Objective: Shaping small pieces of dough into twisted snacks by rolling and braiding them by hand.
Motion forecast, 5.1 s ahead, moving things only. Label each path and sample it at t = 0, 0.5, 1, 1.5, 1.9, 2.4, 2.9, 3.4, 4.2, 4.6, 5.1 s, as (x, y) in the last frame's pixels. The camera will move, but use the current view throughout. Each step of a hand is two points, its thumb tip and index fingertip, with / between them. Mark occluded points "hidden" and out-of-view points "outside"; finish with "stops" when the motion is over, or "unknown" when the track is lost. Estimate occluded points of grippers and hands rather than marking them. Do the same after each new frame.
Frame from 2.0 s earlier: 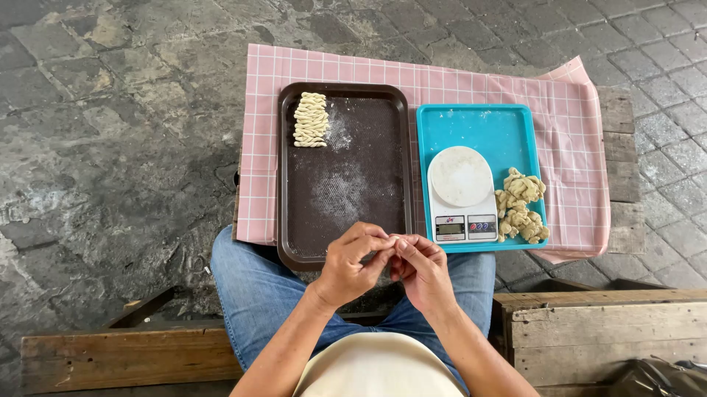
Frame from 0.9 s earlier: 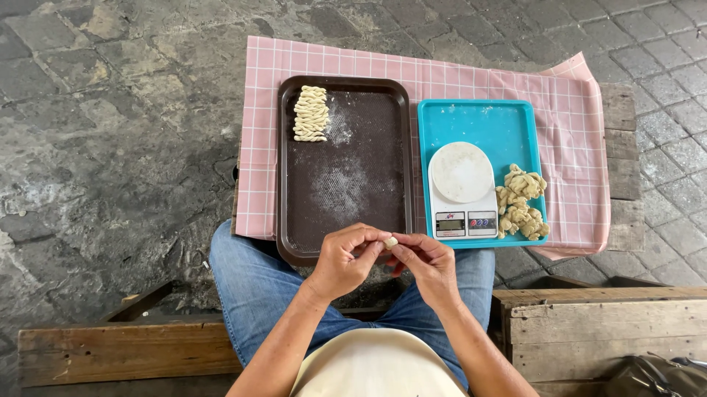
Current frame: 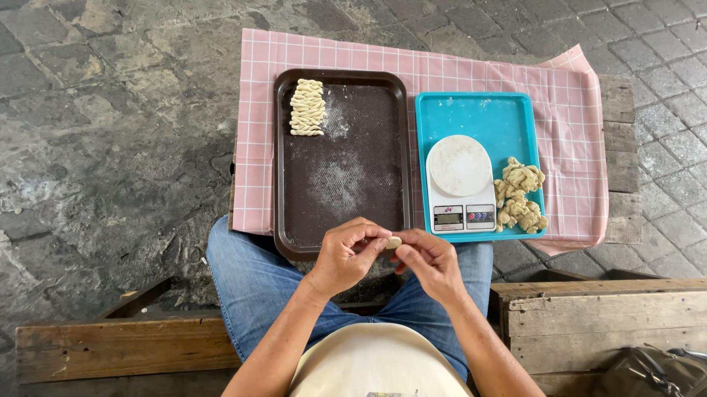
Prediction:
small piece of pale dough: (393, 241) (391, 240) (395, 246) (394, 245) (390, 239) (389, 241) (388, 241) (388, 240) (387, 245) stops
right hand: (396, 247)/(389, 239) (400, 234)/(389, 243) (391, 249)/(392, 250) (387, 250)/(391, 245) (394, 244)/(389, 235) (392, 247)/(392, 243) (395, 245)/(392, 238) (390, 251)/(390, 244) (389, 251)/(386, 239) (376, 247)/(380, 236) (380, 250)/(383, 240)

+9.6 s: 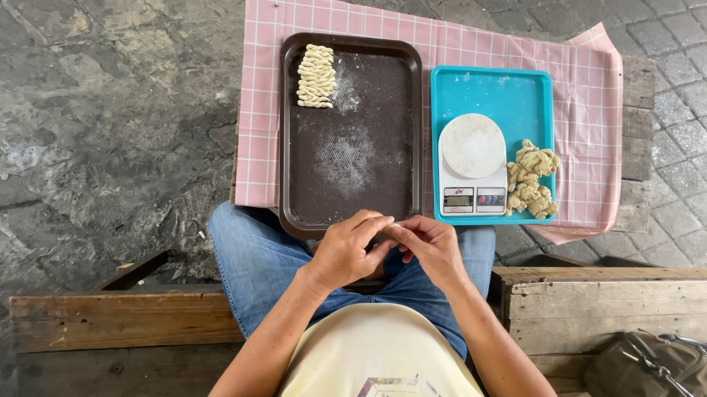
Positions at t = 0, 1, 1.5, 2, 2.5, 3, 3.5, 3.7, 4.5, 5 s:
left hand: (393, 234)/(392, 221) (381, 235)/(389, 237) (386, 232)/(392, 218) (386, 232)/(388, 221) (382, 226)/(387, 219) (386, 232)/(391, 226) stops

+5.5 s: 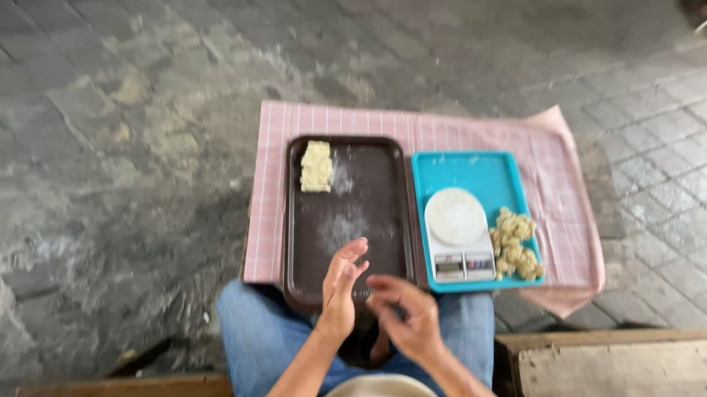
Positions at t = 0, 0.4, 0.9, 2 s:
left hand: (354, 268)/(363, 248) (424, 283)/(412, 245) (404, 266)/(382, 193) (435, 386)/(444, 283)
right hand: (376, 302)/(371, 300) (425, 281)/(410, 216) (352, 283)/(370, 245) (499, 334)/(464, 228)

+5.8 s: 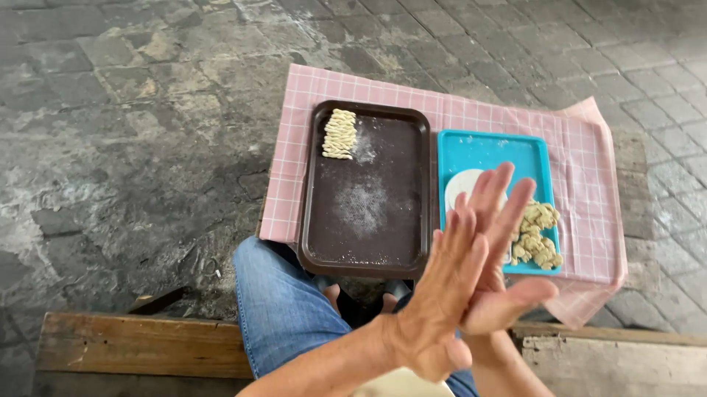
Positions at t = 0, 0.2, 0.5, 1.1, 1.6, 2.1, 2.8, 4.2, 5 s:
left hand: (469, 341)/(484, 221) (434, 283)/(443, 184) (456, 286)/(456, 191) (418, 273)/(434, 196) (430, 242)/(427, 170) (357, 239)/(401, 200) (366, 209)/(417, 199) (372, 227)/(408, 213) (366, 222)/(409, 219)

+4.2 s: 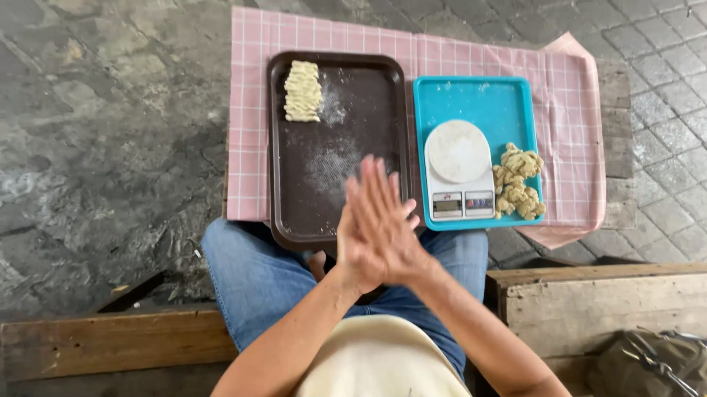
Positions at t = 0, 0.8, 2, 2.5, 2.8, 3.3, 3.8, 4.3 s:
left hand: (348, 197)/(386, 176) (340, 192)/(387, 182) (351, 189)/(365, 180) (351, 225)/(352, 196) (354, 215)/(353, 182) (360, 210)/(355, 175) (366, 208)/(357, 172) (370, 202)/(361, 167)
right hand: (347, 263)/(342, 185) (340, 258)/(341, 190) (384, 189)/(382, 175) (378, 172)/(376, 154) stops

